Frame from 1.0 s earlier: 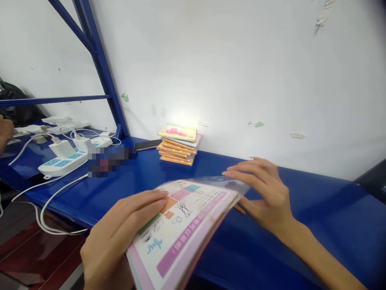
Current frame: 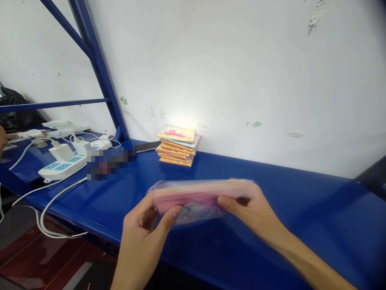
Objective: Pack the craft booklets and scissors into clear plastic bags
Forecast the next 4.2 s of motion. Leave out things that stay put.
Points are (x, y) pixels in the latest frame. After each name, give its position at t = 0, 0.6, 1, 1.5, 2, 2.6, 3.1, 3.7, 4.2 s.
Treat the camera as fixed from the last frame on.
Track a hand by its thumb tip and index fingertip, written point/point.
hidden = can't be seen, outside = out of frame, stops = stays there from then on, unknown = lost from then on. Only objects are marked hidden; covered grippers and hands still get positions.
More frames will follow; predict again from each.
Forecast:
pink craft paper booklet: (202, 199) (171, 201) (171, 201) (166, 199) stops
folded cover card with rabbit print: (198, 213) (172, 213) (171, 211) (165, 211) stops
clear plastic bag: (203, 201) (172, 201) (172, 200) (167, 198) (168, 199) stops
orange scissors: hidden (223, 194) (225, 189) (177, 164) (165, 181) (171, 185) (172, 186) (168, 198) (167, 212)
left hand: (179, 201)/(178, 195) (157, 189)/(149, 183) (159, 188)/(153, 182) (157, 189)/(154, 181) (157, 193)/(154, 184) (157, 194)/(153, 184) (156, 195)/(153, 184) (158, 195)/(155, 184) (155, 195)/(153, 186)
right hand: (215, 200)/(208, 196) (217, 198)/(223, 189) (216, 193)/(214, 185) (181, 154)/(187, 153) (170, 169)/(177, 166) (178, 170)/(179, 170) (174, 171)/(181, 169) (173, 188)/(171, 190) (183, 184)/(176, 174)

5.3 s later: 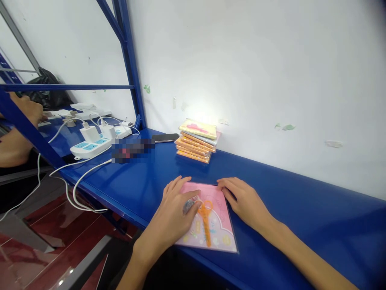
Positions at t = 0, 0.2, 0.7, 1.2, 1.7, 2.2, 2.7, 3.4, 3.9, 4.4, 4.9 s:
pink craft paper booklet: (202, 216) (202, 216) (203, 216) (204, 215) (203, 216) (204, 214) (200, 229) (194, 209) (202, 125) (198, 124) (198, 124)
folded cover card with rabbit print: (201, 226) (201, 226) (202, 226) (202, 225) (201, 225) (202, 224) (201, 242) (193, 220) (200, 126) (195, 124) (195, 124)
clear plastic bag: (203, 216) (203, 216) (204, 216) (205, 215) (204, 216) (204, 214) (201, 229) (195, 209) (202, 125) (198, 124) (198, 124)
orange scissors: (206, 221) (205, 220) (206, 220) (206, 220) (205, 220) (205, 219) (204, 235) (189, 203) (204, 124) stops
left hand: (197, 201)/(200, 193) (197, 201)/(198, 190) (196, 199)/(198, 191) (197, 196)/(203, 197) (194, 196)/(202, 195) (195, 200)/(200, 191) (202, 260)/(204, 209) (166, 219)/(198, 202) (194, 128)/(204, 123) (174, 136)/(171, 133) (176, 144)/(174, 141)
right hand: (224, 188)/(218, 191) (223, 188)/(218, 190) (229, 194)/(217, 193) (226, 194)/(213, 193) (229, 192)/(216, 192) (235, 189)/(220, 189) (241, 184)/(230, 181) (240, 185)/(227, 180) (241, 185)/(228, 183) (241, 185)/(236, 191) (239, 185)/(235, 193)

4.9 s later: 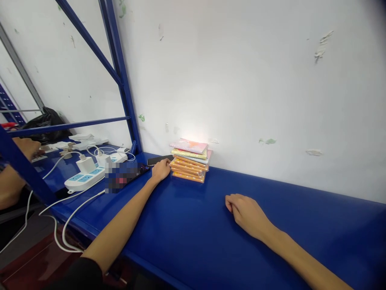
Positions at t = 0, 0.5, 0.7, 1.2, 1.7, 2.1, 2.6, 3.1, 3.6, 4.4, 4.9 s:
left hand: (172, 167)/(170, 163) (175, 165)/(173, 161) (176, 161)/(175, 158) (187, 171)/(184, 157) (188, 170)/(184, 158) (187, 168)/(183, 158) (183, 163)/(182, 158) (189, 164)/(184, 160) (183, 161)/(181, 159) (181, 157)/(180, 139) (183, 158)/(186, 147)

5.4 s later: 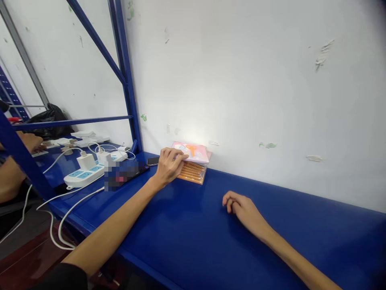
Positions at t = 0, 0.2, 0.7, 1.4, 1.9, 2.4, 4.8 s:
pink craft paper booklet: (191, 152) (206, 165) (241, 207) (238, 212) (243, 220) (244, 229) (225, 193)
folded cover card with rabbit print: (189, 155) (205, 168) (242, 215) (240, 220) (245, 229) (248, 238) (266, 187)
clear plastic bag: (191, 152) (206, 165) (241, 208) (238, 213) (241, 219) (243, 229) (299, 250)
orange scissors: (193, 151) (210, 163) (239, 201) (239, 205) (244, 212) (247, 218) (281, 233)
left hand: (181, 158)/(188, 157) (194, 170)/(201, 172) (220, 203)/(227, 198) (211, 184)/(213, 188) (209, 193)/(218, 197) (225, 205)/(222, 207) (214, 181)/(217, 189)
right hand: (232, 202)/(225, 205) (237, 181)/(224, 183) (238, 193)/(232, 193) (238, 197)/(232, 198) (250, 202)/(239, 204) (246, 206)/(235, 199) (280, 179)/(283, 190)

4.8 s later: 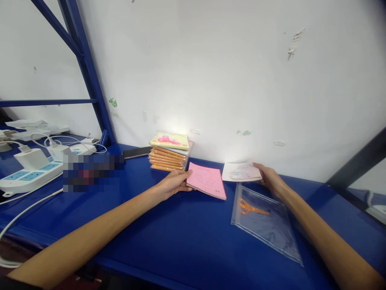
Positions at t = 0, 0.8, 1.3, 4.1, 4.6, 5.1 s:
clear plastic bag: (264, 220) (264, 220) (264, 223) hidden (303, 201) (288, 212)
orange scissors: (252, 209) (252, 209) (252, 209) (222, 212) (223, 224) (218, 235)
left hand: (195, 171)/(198, 177) (190, 183)/(191, 180) (194, 176)/(183, 184) (215, 221)/(213, 217) (213, 225)/(212, 222) (199, 225)/(215, 225)
right hand: (253, 163)/(255, 173) (250, 170)/(257, 183) (272, 203)/(279, 207) unknown

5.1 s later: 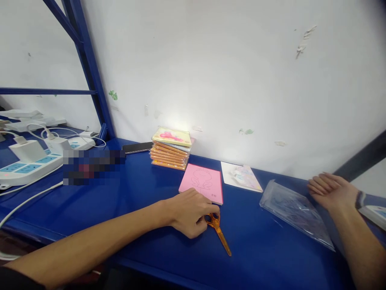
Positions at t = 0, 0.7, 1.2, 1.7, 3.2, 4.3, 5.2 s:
folded cover card with rabbit print: (241, 176) (240, 177) (236, 173) (239, 171) (227, 177) (235, 171) (228, 184)
left hand: (201, 221)/(216, 221) (191, 174)/(184, 170) (192, 176)/(189, 170) (192, 176)/(191, 169) (201, 195)/(197, 173) (205, 195)/(197, 175) (210, 207)/(199, 176)
right hand: (317, 173)/(337, 186) (239, 179)/(239, 164) (238, 176)/(237, 164) (249, 165)/(244, 157) (231, 177)/(225, 168) (251, 173)/(240, 160) (241, 180)/(227, 167)

